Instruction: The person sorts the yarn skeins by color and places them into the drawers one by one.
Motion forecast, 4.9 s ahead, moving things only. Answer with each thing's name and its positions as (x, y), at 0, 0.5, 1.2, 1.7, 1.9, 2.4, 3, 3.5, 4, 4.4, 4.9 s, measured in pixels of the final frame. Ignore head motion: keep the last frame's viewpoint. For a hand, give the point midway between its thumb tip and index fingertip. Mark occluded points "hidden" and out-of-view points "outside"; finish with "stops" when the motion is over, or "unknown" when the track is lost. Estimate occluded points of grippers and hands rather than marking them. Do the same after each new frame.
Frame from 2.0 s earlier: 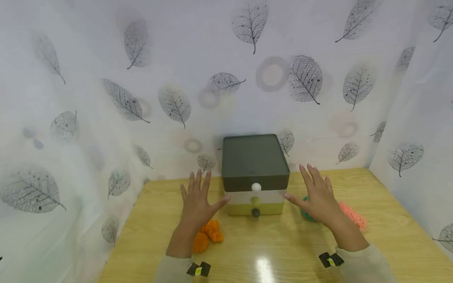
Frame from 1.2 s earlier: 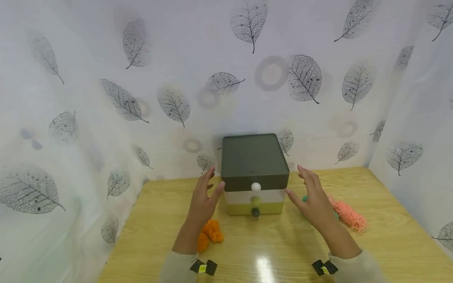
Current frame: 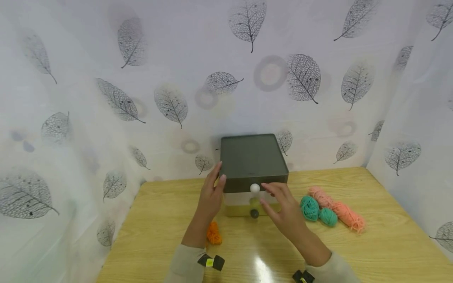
dark green drawer with white knob: (254, 182) (254, 183) (254, 182) (254, 183) (254, 183) (255, 186) (255, 190) (256, 193) (256, 196) stops
right hand: (261, 193) (256, 194) (253, 192) (253, 192) (253, 193) (254, 198) (254, 202) (255, 207) (256, 211) stops

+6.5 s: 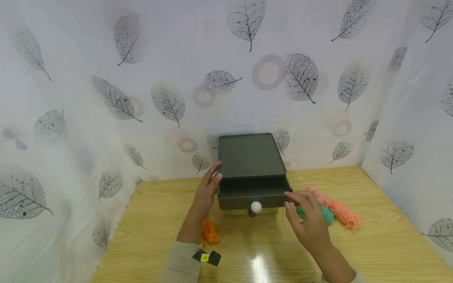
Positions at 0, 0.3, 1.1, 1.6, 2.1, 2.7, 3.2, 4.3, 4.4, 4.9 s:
small teal yarn ball: (326, 215) (326, 215) (326, 215) (326, 215) (325, 216) (324, 218) (325, 217) (324, 198) (323, 197) (316, 189)
right hand: (287, 199) (295, 197) (306, 200) (313, 203) (319, 210) (321, 217) (322, 215) (320, 196) (320, 195) (314, 188)

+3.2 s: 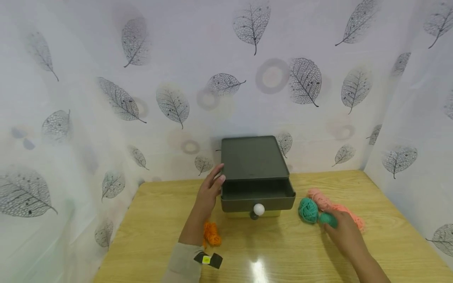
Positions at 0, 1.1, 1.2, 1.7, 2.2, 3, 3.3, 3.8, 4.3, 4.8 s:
small teal yarn ball: (328, 220) (328, 201) (327, 199) (321, 192) (309, 185) (274, 181) (261, 185) (245, 189) (237, 191) (234, 194)
right hand: (325, 219) (323, 200) (323, 198) (317, 191) (306, 184) (269, 184) (256, 187) (239, 190) (232, 191) (230, 193)

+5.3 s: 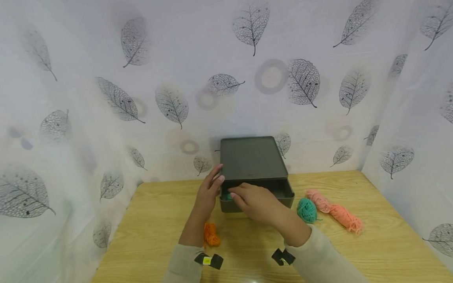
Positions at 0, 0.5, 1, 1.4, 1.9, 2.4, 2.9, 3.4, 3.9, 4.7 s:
right hand: (229, 195) (231, 193) (236, 190) (245, 184) (259, 177) (279, 174) (291, 177) (297, 181) (298, 188) (300, 201)

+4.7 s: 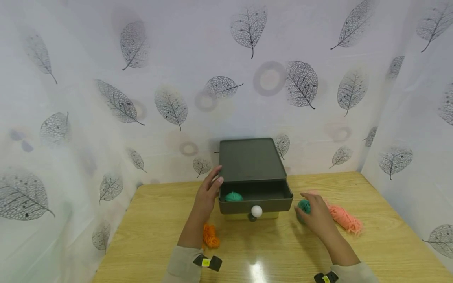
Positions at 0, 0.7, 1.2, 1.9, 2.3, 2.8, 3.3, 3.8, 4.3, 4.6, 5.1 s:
large teal yarn skein: (304, 210) (304, 210) (304, 213) (304, 214) (304, 214) (306, 209) (308, 202) (310, 197) (311, 192) (311, 188) (308, 185)
right hand: (299, 202) (303, 208) (304, 210) (305, 210) (306, 209) (307, 203) (310, 198) (311, 193) (312, 189) (312, 186) (310, 182)

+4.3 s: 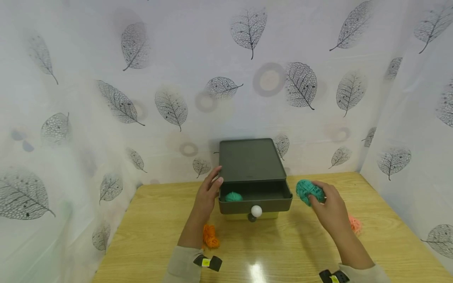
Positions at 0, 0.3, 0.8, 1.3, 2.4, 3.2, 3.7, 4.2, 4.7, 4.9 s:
large teal yarn skein: (310, 192) (310, 188) (308, 185) (301, 181) (278, 184) (271, 190) (270, 193) stops
right hand: (311, 189) (312, 186) (310, 182) (304, 180) (280, 184) (272, 191) stops

